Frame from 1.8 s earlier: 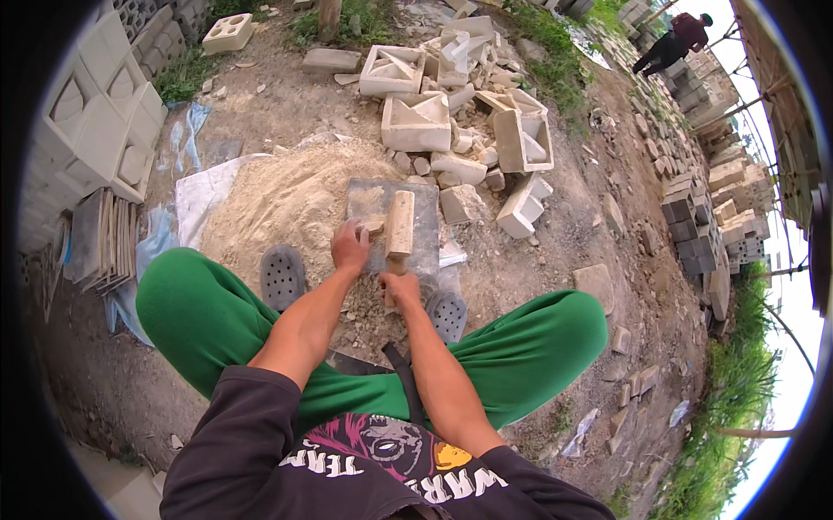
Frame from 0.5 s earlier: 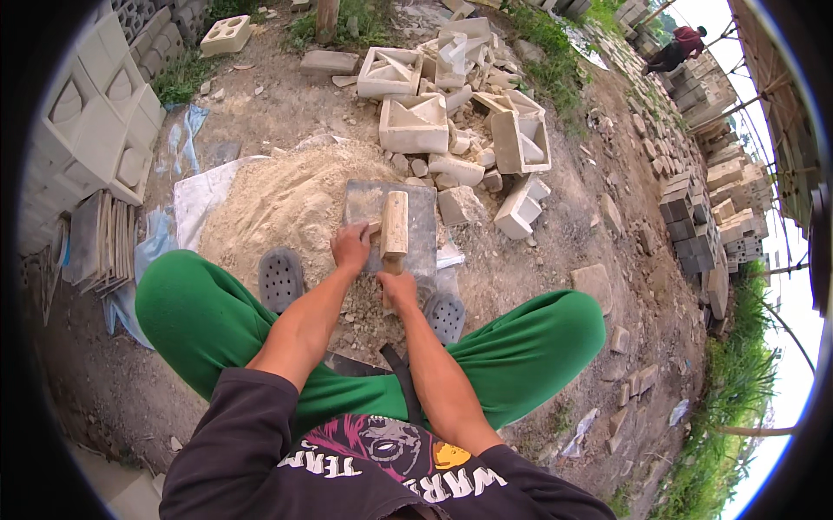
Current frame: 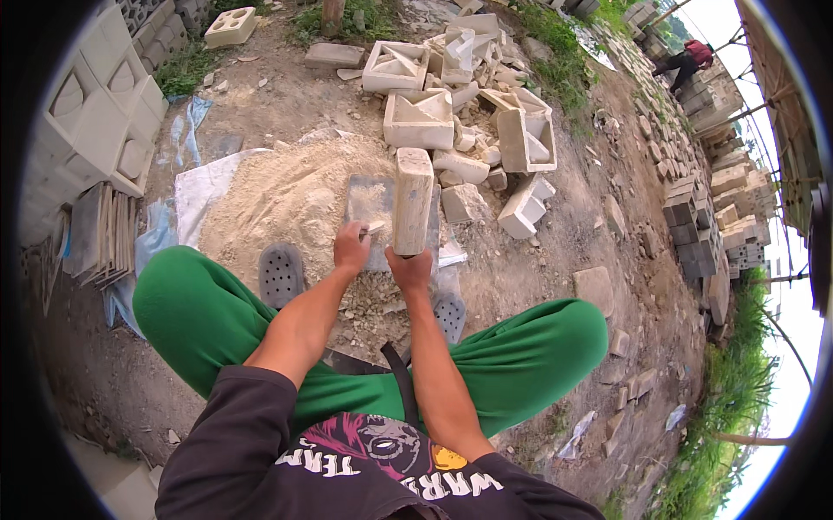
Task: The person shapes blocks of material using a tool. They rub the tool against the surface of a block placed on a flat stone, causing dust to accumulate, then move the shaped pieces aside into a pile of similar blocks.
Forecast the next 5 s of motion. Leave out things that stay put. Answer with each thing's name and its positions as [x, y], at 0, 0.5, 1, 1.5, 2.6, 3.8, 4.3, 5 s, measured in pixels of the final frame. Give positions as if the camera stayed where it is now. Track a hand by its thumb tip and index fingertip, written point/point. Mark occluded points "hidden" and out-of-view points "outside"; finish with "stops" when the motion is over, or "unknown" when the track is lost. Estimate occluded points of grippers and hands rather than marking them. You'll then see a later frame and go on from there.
wooden mallet: [413, 205] [401, 229] [406, 196] [413, 225] [409, 229] [415, 212] [392, 233] [399, 230]
left hand: [367, 238]/[365, 229] [372, 233]/[369, 228] [374, 236]/[369, 228] [375, 234]/[370, 227] [367, 229]/[364, 224] [365, 220]/[353, 220] [364, 223]/[350, 230] [362, 240]/[361, 230]
right hand: [386, 248]/[399, 241] [385, 276]/[394, 278] [392, 242]/[404, 237] [389, 269]/[396, 278] [384, 270]/[391, 273] [391, 253]/[401, 254] [381, 273]/[395, 273] [381, 267]/[390, 272]

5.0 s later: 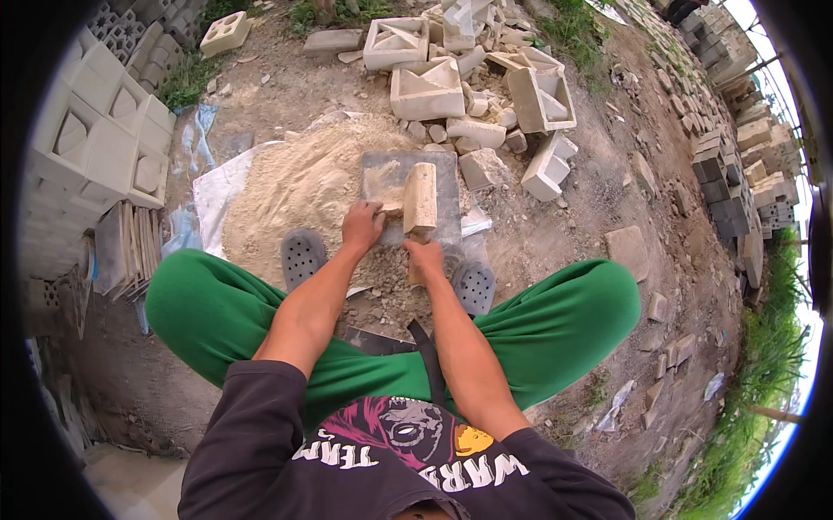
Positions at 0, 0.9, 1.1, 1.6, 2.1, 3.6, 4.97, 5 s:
wooden mallet: [420, 203] [419, 202] [419, 203] [422, 191] [424, 199] [448, 166] [556, 234] [565, 236]
small cream block fragment: [391, 208] [389, 209] [391, 212] [390, 205] [391, 204] [394, 205] [433, 212] [433, 212]
left hand: [384, 217]/[381, 207] [386, 212]/[382, 205] [384, 215]/[383, 205] [383, 215]/[382, 210] [385, 216]/[386, 214] [388, 214]/[387, 214] [430, 215]/[424, 210] [430, 214]/[424, 211]
right hand: [405, 242]/[416, 246] [404, 243]/[415, 246] [404, 244]/[415, 247] [409, 233]/[422, 234] [414, 239]/[424, 242] [417, 209]/[428, 203] [607, 291]/[623, 268] [617, 294]/[632, 270]

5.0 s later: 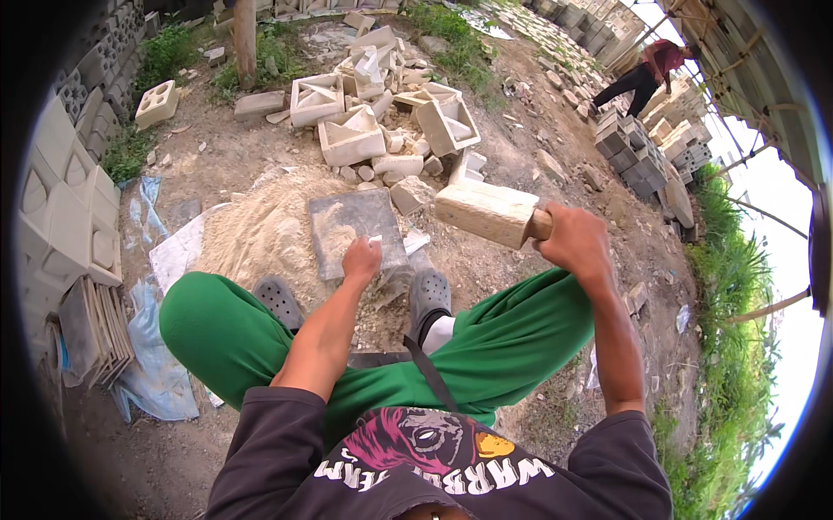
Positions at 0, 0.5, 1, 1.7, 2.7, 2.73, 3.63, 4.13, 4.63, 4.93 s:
wooden mallet: [491, 214] [469, 211] [440, 243] [444, 280] [428, 161] [428, 162] [399, 153] [404, 137] [406, 127] [406, 127]
small cream block fragment: [375, 240] [367, 240] [355, 269] [387, 214] [358, 144] [356, 139] hidden hidden hidden hidden
left hand: [373, 242]/[366, 242] [364, 239]/[355, 246] [363, 264]/[344, 271] [391, 218]/[375, 215] [363, 144]/[363, 144] [361, 136]/[361, 136] [383, 95]/[363, 82] [370, 107]/[345, 92] [363, 111]/[352, 95] [365, 111]/[353, 96]
right hand: [545, 241]/[550, 222] [531, 226]/[530, 211] [502, 239]/[498, 228] [495, 267]/[492, 259] [438, 184]/[453, 185] [436, 183]/[451, 186] [405, 155]/[408, 170] [413, 139]/[428, 149] [408, 82]/[412, 83] [395, 82]/[399, 71]

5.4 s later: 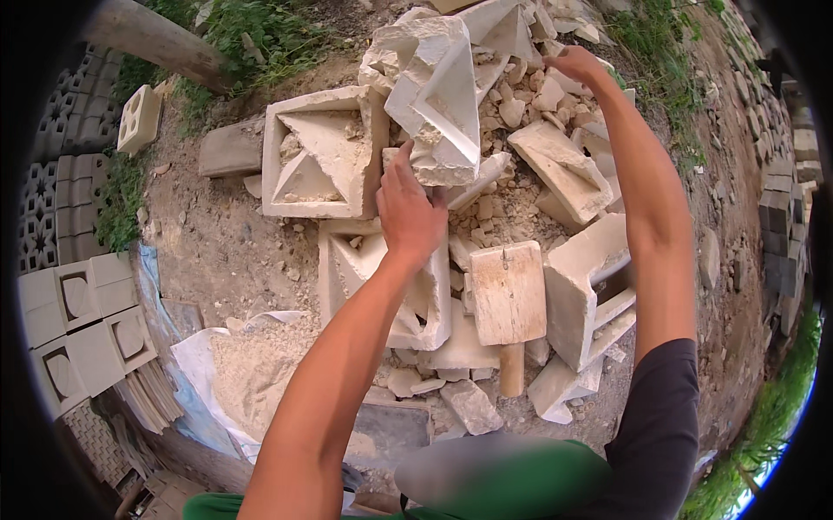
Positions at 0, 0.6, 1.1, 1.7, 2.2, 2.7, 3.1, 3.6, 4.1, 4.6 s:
wooden mallet: [509, 302] [509, 302] [509, 302] [509, 302] [513, 290] [547, 237] [529, 322] [425, 452] [422, 445] [418, 441]
flat triangular cream block fragment: hidden [542, 25] [552, 38] [536, 189] [411, 360] [340, 444] [371, 441] [364, 427] stops
right hand: [544, 69]/[556, 62] [538, 42]/[545, 44] [548, 47]/[570, 55] [563, 205]/[560, 205] [501, 329]/[536, 314] [530, 290]/[559, 282] [515, 358]/[528, 350] [397, 473]/[421, 463] [400, 467]/[430, 456] [393, 459]/[407, 452]

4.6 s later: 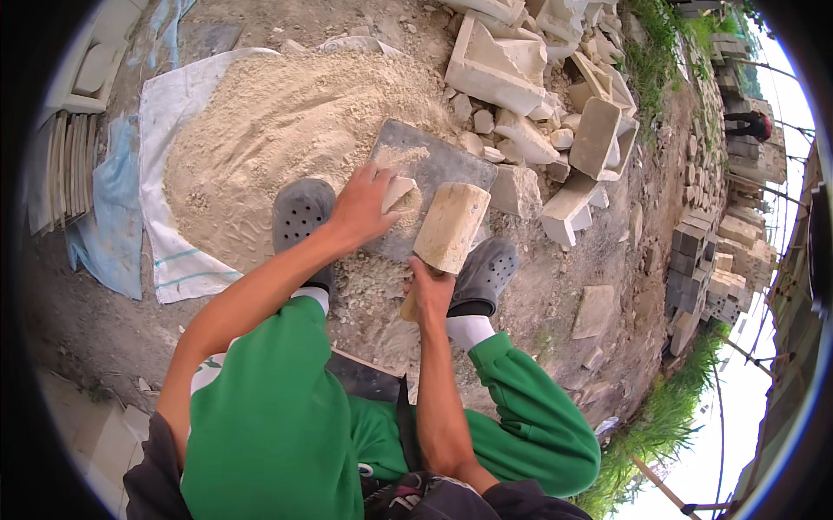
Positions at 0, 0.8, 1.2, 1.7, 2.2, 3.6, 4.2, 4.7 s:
wooden mallet: [450, 231] [437, 199] [451, 196] [448, 195] [436, 197] [427, 205] [449, 208] [440, 212]
left hand: [392, 213]/[392, 177] [384, 202]/[382, 183] stops
right hand: [412, 259]/[420, 260] [410, 241]/[417, 240] [413, 234]/[420, 234] [411, 236]/[419, 236] [415, 243]/[424, 242] [410, 251]/[421, 246] [416, 249]/[424, 246] [420, 251]/[432, 246]

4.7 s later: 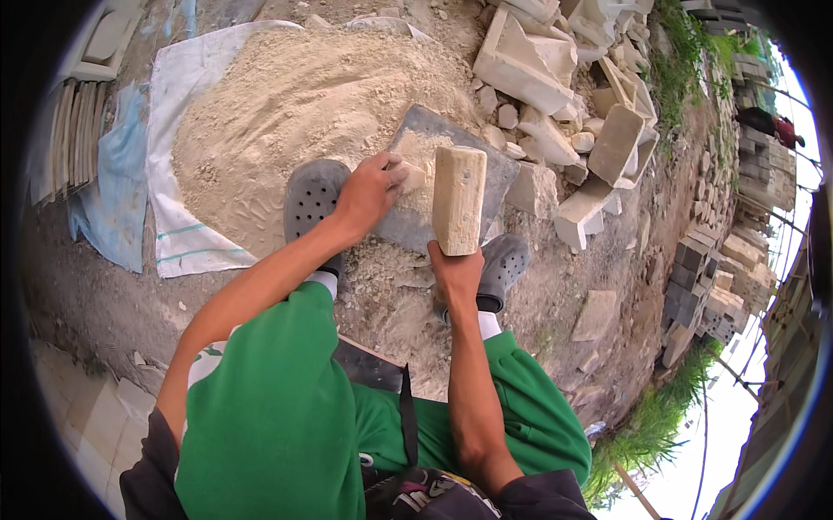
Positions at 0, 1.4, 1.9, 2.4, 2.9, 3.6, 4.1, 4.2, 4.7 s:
wooden mallet: [458, 203] [450, 216] [452, 203] [445, 203] [438, 195] [445, 189] [458, 190] [454, 199] [446, 191]
left hand: [396, 187]/[405, 171] [397, 185]/[397, 159] [392, 184]/[394, 150] [390, 186]/[390, 152] [383, 188]/[387, 153] [379, 191]/[385, 157] [384, 191]/[392, 156] [392, 188]/[400, 153] [387, 185]/[404, 163]
right hand: [435, 241]/[446, 236] [428, 251]/[439, 251] [432, 246]/[442, 243] [425, 241]/[438, 236] [427, 243]/[442, 237] [424, 230]/[438, 221] [428, 236]/[438, 234] stops

